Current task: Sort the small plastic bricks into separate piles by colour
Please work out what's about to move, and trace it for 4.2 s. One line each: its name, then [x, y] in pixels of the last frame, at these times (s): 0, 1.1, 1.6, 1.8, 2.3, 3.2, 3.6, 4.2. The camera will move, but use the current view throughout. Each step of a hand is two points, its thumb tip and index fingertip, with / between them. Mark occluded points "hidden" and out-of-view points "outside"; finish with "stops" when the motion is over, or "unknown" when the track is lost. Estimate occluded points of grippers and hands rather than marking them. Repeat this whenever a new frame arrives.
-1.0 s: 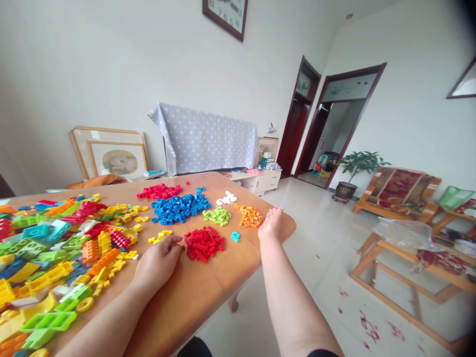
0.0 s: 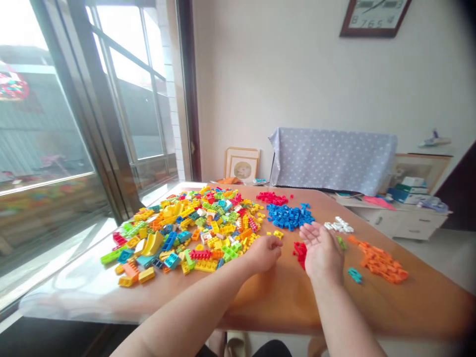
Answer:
left hand: [278, 252]/[282, 248] [181, 222]/[181, 224] unknown
right hand: [322, 227]/[315, 225] [234, 217]/[234, 226] [235, 217]/[236, 227] [235, 218]/[235, 227] [233, 219]/[234, 227] [233, 218]/[232, 226] [230, 218]/[228, 223] [230, 224]/[229, 223]

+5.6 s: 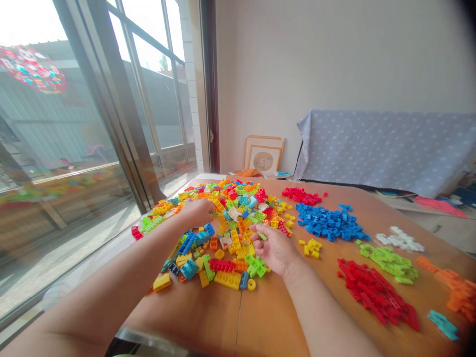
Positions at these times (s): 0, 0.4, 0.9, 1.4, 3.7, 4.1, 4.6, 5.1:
small light green bricks: [263, 235] [259, 237] [265, 237] [266, 235] hidden [266, 230] [294, 227] [379, 244]
left hand: [210, 218]/[210, 220] [236, 216]/[235, 214] [222, 210]/[224, 212] [208, 216]/[208, 214] [214, 215]/[210, 215] [259, 217]/[261, 217] [270, 210]/[272, 208] [275, 223]/[274, 218]

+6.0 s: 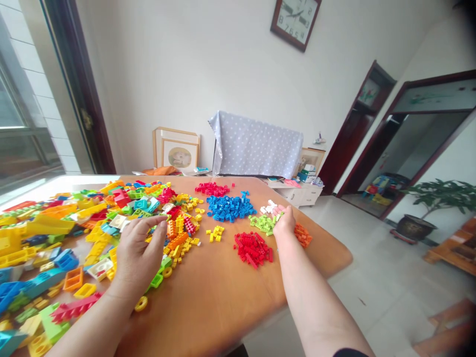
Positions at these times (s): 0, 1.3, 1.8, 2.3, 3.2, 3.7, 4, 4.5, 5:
right hand: [289, 208]/[278, 206] [292, 212]/[281, 211] [295, 212]/[285, 209] [272, 193]/[263, 194] [206, 205]/[202, 207] [194, 213]/[194, 214] [192, 216]/[192, 219] [196, 235]/[197, 240] [189, 238]/[192, 243]

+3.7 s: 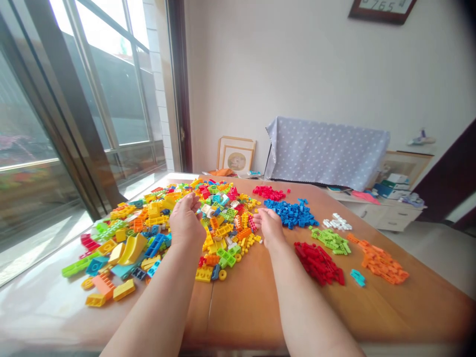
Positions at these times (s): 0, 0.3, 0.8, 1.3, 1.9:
left hand: [194, 196]/[193, 196] [185, 194]/[184, 195] [163, 195]/[163, 194] [202, 212]/[199, 202] [211, 233]/[214, 226]
right hand: [260, 210]/[259, 211] [259, 212]/[258, 215] [259, 230]/[259, 235] [253, 231]/[254, 237] [248, 230]/[249, 236]

